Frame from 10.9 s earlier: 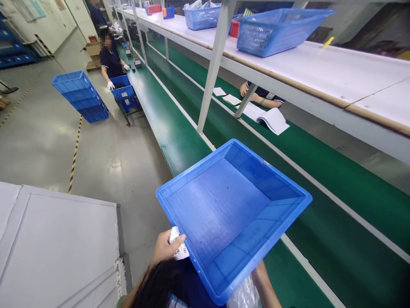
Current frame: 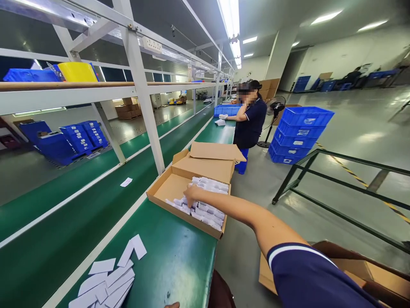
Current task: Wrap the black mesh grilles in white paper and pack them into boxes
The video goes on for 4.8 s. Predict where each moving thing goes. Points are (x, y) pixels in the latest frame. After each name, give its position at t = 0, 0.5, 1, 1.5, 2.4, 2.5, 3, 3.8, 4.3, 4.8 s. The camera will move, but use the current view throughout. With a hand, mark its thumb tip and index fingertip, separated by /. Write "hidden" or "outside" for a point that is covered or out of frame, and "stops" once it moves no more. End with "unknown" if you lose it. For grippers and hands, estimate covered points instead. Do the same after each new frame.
bunch of white paper sleeves: (181, 204) (180, 206) (184, 211) (177, 203) (158, 246) stops
bunch of white paper sleeves: hidden hidden hidden hidden (189, 206) (189, 206) (194, 210) (149, 223) (148, 227) (148, 227)
bunch of white paper sleeves: hidden hidden hidden hidden (197, 188) (197, 188) (197, 188) (194, 194) (191, 194) (174, 191)
right hand: (183, 204)/(187, 199) (185, 207)/(186, 201) (193, 212)/(187, 205) (180, 214)/(175, 206) (203, 202)/(196, 182) (202, 203)/(194, 182) (201, 205)/(192, 188) (196, 206)/(191, 192) (191, 202)/(190, 192) (172, 205)/(170, 192)

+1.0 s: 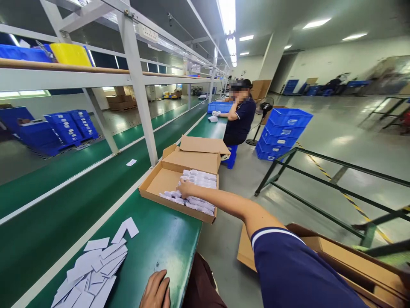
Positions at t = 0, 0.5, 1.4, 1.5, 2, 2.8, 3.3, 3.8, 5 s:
bunch of white paper sleeves: (174, 196) (168, 187) (150, 224) (150, 224) (150, 224) (150, 224) (150, 224) (150, 224) hidden
bunch of white paper sleeves: hidden hidden (179, 190) (179, 190) (183, 194) (141, 204) (141, 208) (141, 208) hidden
bunch of white paper sleeves: hidden hidden (187, 175) (187, 175) (187, 176) (184, 181) (182, 181) (165, 176) hidden
right hand: (183, 197)/(178, 190) (171, 196)/(166, 189) (192, 188)/(187, 171) (191, 189)/(185, 171) (190, 190)/(183, 176) (186, 192)/(182, 180) (181, 188)/(180, 180) (164, 188)/(162, 177) (191, 193)/(180, 180)

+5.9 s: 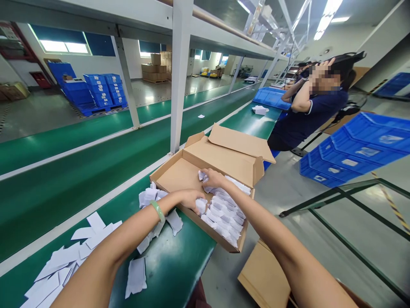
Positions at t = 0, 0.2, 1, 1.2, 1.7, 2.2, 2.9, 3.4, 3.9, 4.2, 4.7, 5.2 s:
bunch of white paper sleeves: (201, 205) (181, 183) (131, 204) hidden hidden hidden hidden hidden hidden hidden hidden hidden
bunch of white paper sleeves: (204, 177) (205, 168) (145, 206) hidden hidden hidden hidden hidden hidden hidden hidden hidden
bunch of white paper sleeves: hidden hidden hidden hidden (226, 216) (228, 200) (232, 204) (223, 196) (162, 193) (130, 212) (132, 209) hidden
bunch of white paper sleeves: hidden hidden hidden hidden (228, 183) (229, 175) (225, 176) (229, 174) (194, 181) (169, 209) (169, 208) hidden
bunch of white paper sleeves: hidden hidden hidden hidden hidden hidden hidden hidden (227, 192) (227, 192) (220, 189) (217, 188)
left hand: (199, 214)/(205, 201) (182, 194)/(184, 178) (131, 219)/(129, 195) (149, 225)/(149, 197) (218, 233)/(228, 199) (218, 213)/(230, 185) (219, 215)/(235, 194) (219, 216)/(231, 191) (162, 212)/(164, 174) (130, 224)/(125, 195) (133, 213)/(128, 193) (135, 217)/(132, 198)
right hand: (203, 184)/(201, 171) (201, 175)/(200, 161) (138, 216)/(142, 196) (196, 194)/(197, 178) (228, 192)/(228, 175) (230, 181)/(231, 169) (229, 178)/(225, 170) (229, 179)/(226, 171) (192, 189)/(193, 174) (171, 214)/(171, 197) (216, 195)/(216, 183) (215, 190)/(212, 183)

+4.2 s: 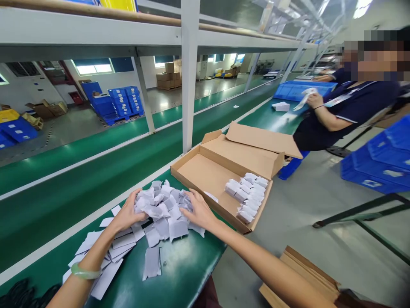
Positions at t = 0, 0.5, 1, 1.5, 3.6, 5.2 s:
bunch of white paper sleeves: (234, 188) (232, 187) (228, 185) (176, 200) hidden hidden
single white paper sleeve: (212, 197) (212, 197) (212, 197) (212, 197) hidden (225, 188)
left hand: (147, 213)/(143, 189) (150, 204)/(146, 188) (151, 206)/(149, 191) (162, 204)/(163, 191) outside unknown
right hand: (183, 208)/(183, 193) (228, 193)/(229, 182) (226, 188)/(224, 182) (176, 215)/(173, 198) unknown

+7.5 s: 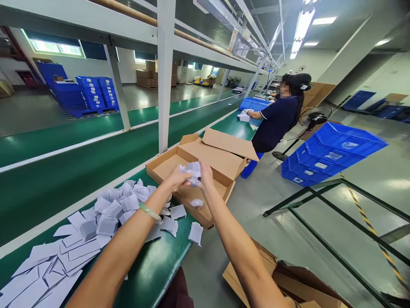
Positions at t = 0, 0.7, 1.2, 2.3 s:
bunch of white paper sleeves: (192, 173) (151, 183) hidden hidden
single white paper sleeve: (197, 203) (197, 203) (180, 174) (102, 304)
left hand: (192, 177)/(191, 170) (150, 184)/(146, 172) (164, 188)/(163, 181) outside
right hand: (199, 159)/(198, 164) (183, 183)/(179, 179) (179, 178)/(182, 169) (143, 267)/(139, 248)

